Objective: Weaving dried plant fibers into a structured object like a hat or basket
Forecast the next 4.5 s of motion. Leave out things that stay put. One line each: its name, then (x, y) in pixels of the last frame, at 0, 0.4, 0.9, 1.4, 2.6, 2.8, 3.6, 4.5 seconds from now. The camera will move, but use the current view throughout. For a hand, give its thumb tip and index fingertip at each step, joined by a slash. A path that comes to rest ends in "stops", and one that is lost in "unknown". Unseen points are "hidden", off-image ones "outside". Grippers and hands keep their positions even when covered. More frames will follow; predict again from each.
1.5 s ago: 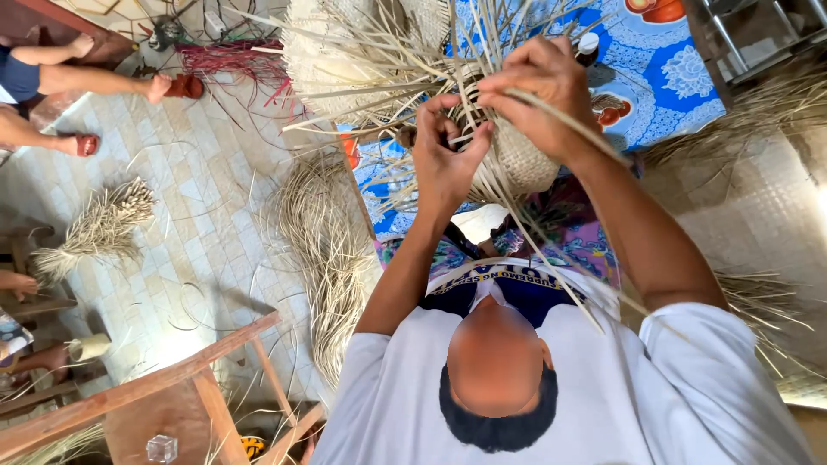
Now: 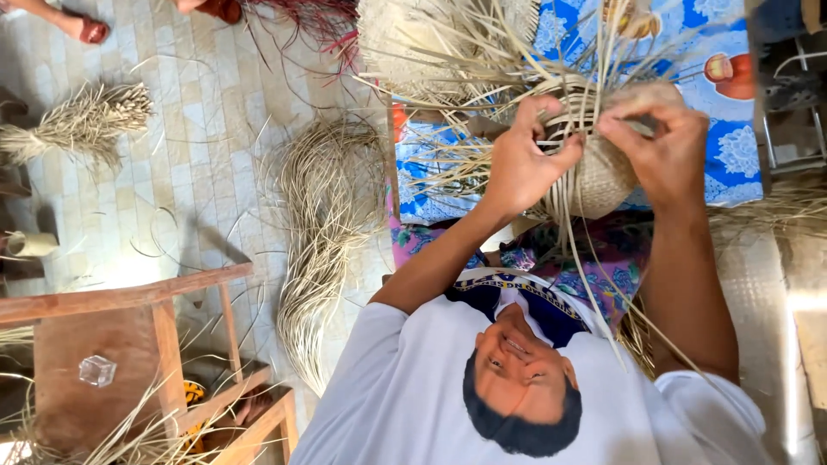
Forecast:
left hand: (577, 146)/(558, 113) (575, 138)/(559, 110) (579, 139)/(557, 110) (587, 134)/(560, 110) (601, 138)/(562, 102) (575, 139)/(561, 127) (574, 132)/(549, 144) (595, 149)/(584, 64)
right hand: (599, 121)/(607, 113) (587, 164)/(593, 153) (585, 120)/(592, 105) (593, 91)/(605, 100) (600, 155)/(612, 130) (586, 160)/(600, 122) (577, 149)/(590, 122) (591, 132)/(608, 132)

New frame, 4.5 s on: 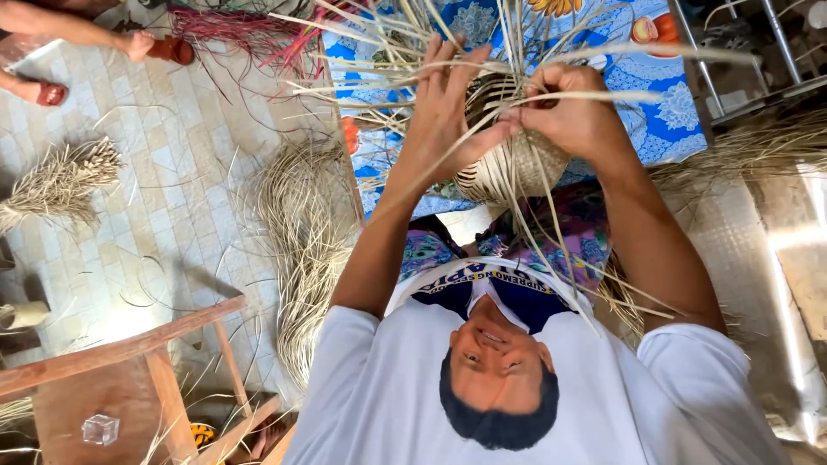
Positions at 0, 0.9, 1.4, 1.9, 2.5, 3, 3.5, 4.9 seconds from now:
partly woven straw basket: (512, 139) (525, 123) (502, 134) (521, 128) (524, 128) (511, 135) (506, 138) (516, 139)
left hand: (519, 130)/(491, 52) (500, 84)/(483, 52) (440, 178)/(433, 190) (495, 120)/(484, 106) (480, 119)/(480, 110) (475, 122)/(480, 113) (479, 120)/(477, 112) (489, 114)/(495, 111)
right hand: (515, 114)/(529, 112) (427, 219)/(399, 199) (519, 136)/(514, 109) (514, 141)/(506, 119) (548, 149)/(544, 100) (495, 122)/(498, 111) (493, 123)/(499, 119) (496, 138)/(505, 127)

